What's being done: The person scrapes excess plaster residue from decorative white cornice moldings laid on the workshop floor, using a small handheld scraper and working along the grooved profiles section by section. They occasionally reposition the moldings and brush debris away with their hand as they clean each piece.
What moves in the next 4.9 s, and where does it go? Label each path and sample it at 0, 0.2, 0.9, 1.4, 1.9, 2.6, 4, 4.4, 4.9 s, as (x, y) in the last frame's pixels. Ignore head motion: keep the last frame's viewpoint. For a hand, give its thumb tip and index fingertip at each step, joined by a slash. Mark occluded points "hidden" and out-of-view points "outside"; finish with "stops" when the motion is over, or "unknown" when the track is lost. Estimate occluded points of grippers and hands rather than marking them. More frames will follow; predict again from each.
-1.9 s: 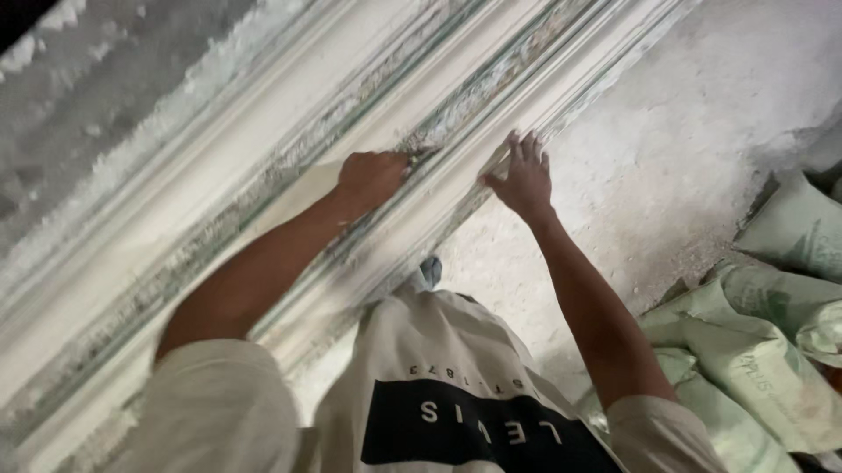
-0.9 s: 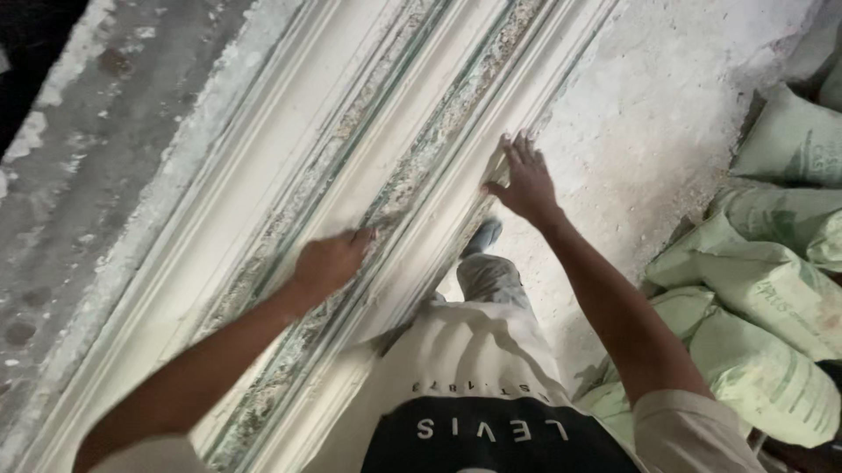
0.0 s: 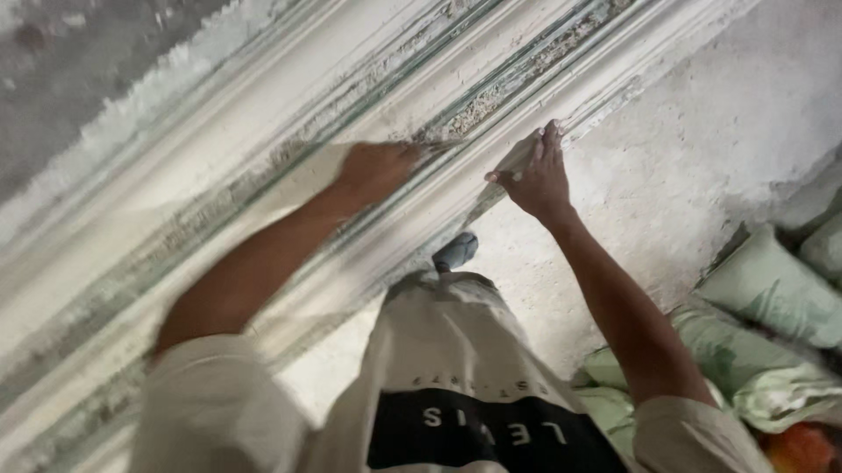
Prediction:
small handheld metal scraper: (429, 147) (399, 171) (442, 138) (621, 2) outside outside (499, 299) (405, 404) (279, 426)
left hand: (397, 179)/(402, 164) (384, 182)/(376, 185) (427, 151)/(437, 138) (600, 18)/(594, 16) (606, 4)/outside outside (526, 305)/(499, 305) (421, 405)/(410, 400) (308, 420)/(288, 421)
right hand: (488, 177)/(544, 129) (493, 180)/(547, 132) (493, 186)/(544, 140) (538, 179)/(536, 158) (628, 50)/(690, 4) (635, 75)/(656, 50) (534, 229)/(536, 224) (453, 360)/(418, 342) (325, 426)/(276, 421)

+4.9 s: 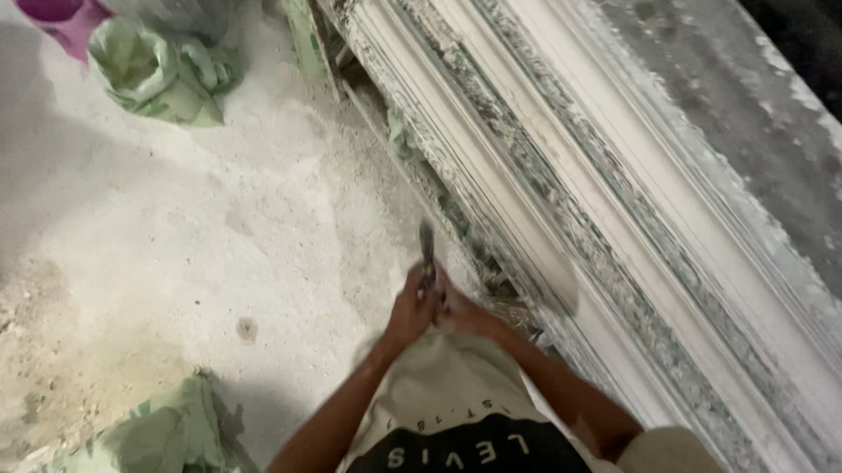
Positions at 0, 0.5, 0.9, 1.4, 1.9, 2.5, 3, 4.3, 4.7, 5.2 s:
small handheld metal scraper: (428, 258) (418, 151) (386, 107) (384, 94) (348, 55) (368, 93) (398, 138) (499, 266) (633, 447) outside
left hand: (431, 286)/(424, 263) (426, 170)/(408, 146) (401, 131)/(385, 117) (385, 92)/(373, 79) (369, 75)/(356, 68) (352, 96)/(356, 98) (380, 148)/(396, 153) (488, 272)/(500, 274) (620, 444)/(624, 439) outside
right hand: (428, 305)/(431, 254) (442, 147)/(454, 121) (446, 152)/(455, 129) (448, 159)/(459, 134) (452, 162)/(461, 139) (450, 176)/(460, 152) (462, 240)/(492, 234) (447, 362)/(444, 362) (500, 463)/(507, 463) outside

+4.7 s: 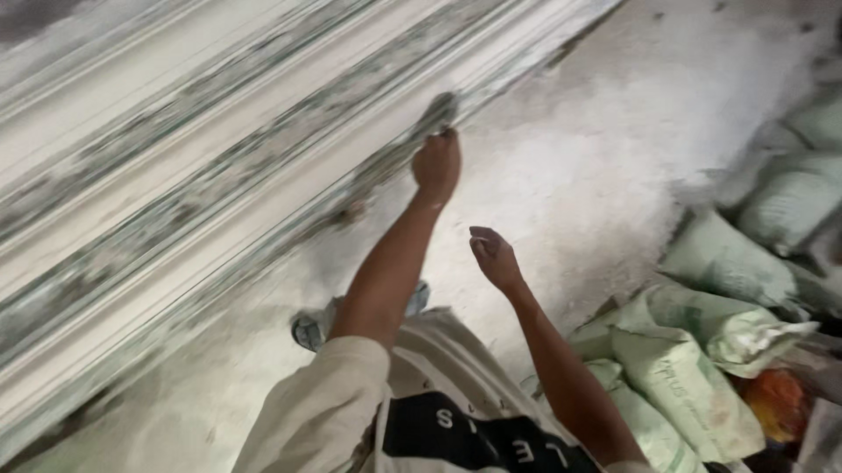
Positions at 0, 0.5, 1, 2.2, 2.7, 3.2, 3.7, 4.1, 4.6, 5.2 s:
small handheld metal scraper: (443, 122) (508, 78) (505, 86) (565, 32) outside outside outside outside outside outside
left hand: (442, 135)/(439, 129) (512, 90)/(507, 90) (514, 106)/(517, 92) (577, 49)/(574, 46) outside/(626, 3) (621, 1)/(623, 1) outside outside outside outside
right hand: (472, 237)/(474, 228) (538, 195)/(532, 193) (615, 146)/(608, 143) (684, 60)/(672, 60) (682, 49)/(670, 48) (668, 55)/(656, 58) (676, 67)/(664, 68) (679, 68)/(668, 69) (696, 46)/(683, 47) (737, 51)/(723, 53)

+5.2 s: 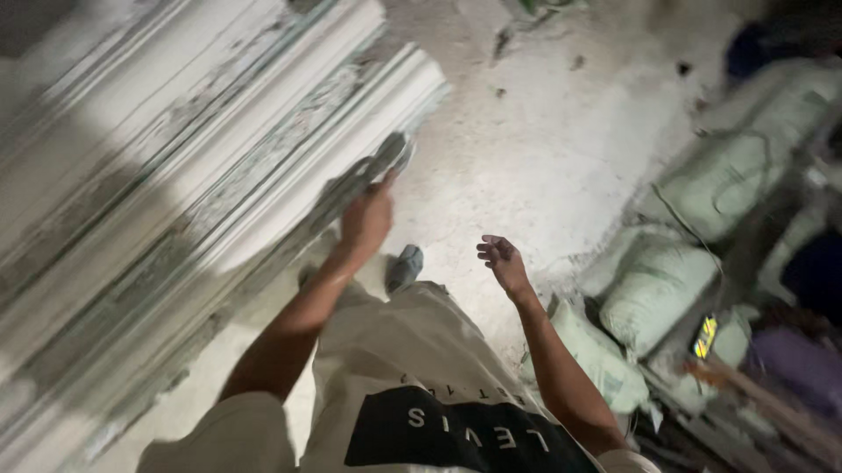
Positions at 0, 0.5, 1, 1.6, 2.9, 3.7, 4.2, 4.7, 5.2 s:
small handheld metal scraper: (392, 164) (300, 223) (306, 220) (313, 219) (371, 176) (365, 161) (388, 138) (352, 192) (467, 91)
left hand: (392, 191)/(391, 164) (289, 252)/(290, 231) (294, 242)/(300, 220) (306, 236)/(311, 214) (341, 203)/(344, 197) (371, 167)/(374, 152) (402, 138)/(401, 128) (339, 210)/(343, 192) (458, 103)/(463, 90)
right hand: (486, 241)/(480, 235) (380, 191)/(403, 155) (357, 183)/(393, 143) (359, 189)/(394, 149) (355, 196)/(392, 162) (371, 191)/(383, 160) (377, 194)/(376, 162) (431, 213)/(437, 190) (443, 218)/(440, 210)

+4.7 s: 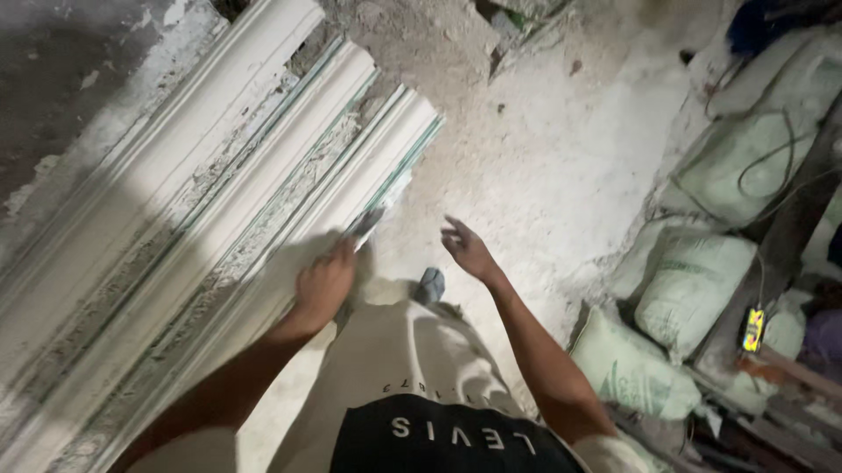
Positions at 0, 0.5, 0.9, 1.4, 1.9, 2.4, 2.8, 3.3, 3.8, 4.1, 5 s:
small handheld metal scraper: (363, 227) (457, 119) (304, 386) outside outside outside outside outside outside outside outside
left hand: (353, 246)/(354, 228) (450, 131)/(453, 118) (324, 395)/(318, 393) outside outside outside outside outside outside outside outside
right hand: (441, 236)/(445, 213) (454, 239)/(450, 231) (397, 295)/(408, 293) (272, 440)/(277, 422) outside outside outside outside outside outside outside

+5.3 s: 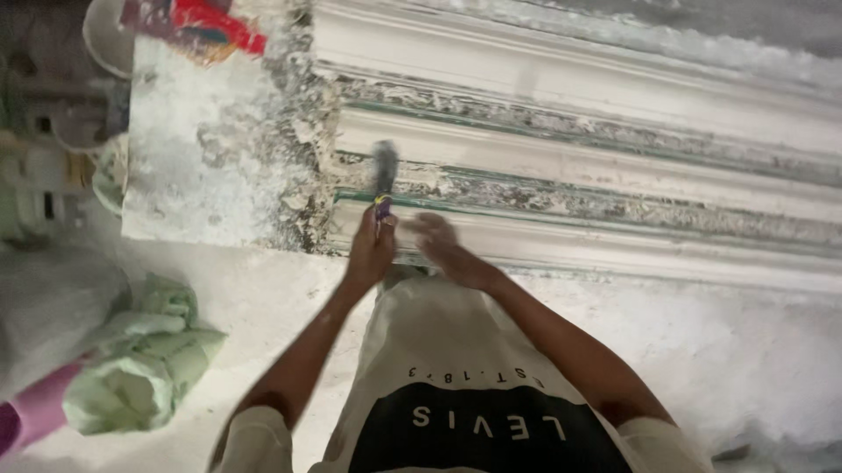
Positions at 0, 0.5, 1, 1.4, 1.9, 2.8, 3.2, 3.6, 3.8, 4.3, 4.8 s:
small handheld metal scraper: (383, 191) (398, 188) (476, 204) (445, 218) (393, 212) (513, 219) (531, 225) (547, 236) (519, 235) (611, 243) (586, 246)
left hand: (378, 219)/(379, 208) (396, 199)/(404, 181) (454, 215)/(476, 204) (407, 228)/(428, 224) (364, 216)/(392, 205) (504, 228)/(506, 215) (509, 230)/(524, 225) (504, 236)/(500, 237) (487, 237)/(496, 234) (572, 251)/(580, 244) (560, 253)/(561, 247)
right hand: (416, 235)/(409, 220) (552, 245)/(616, 234) (552, 247)/(622, 248) (556, 253)/(626, 254) (557, 253)/(627, 255) (550, 266)/(613, 264) (548, 268)/(610, 267) (543, 270)/(602, 266) (546, 269)/(607, 265) (551, 259)/(615, 259) (548, 265)/(613, 260)

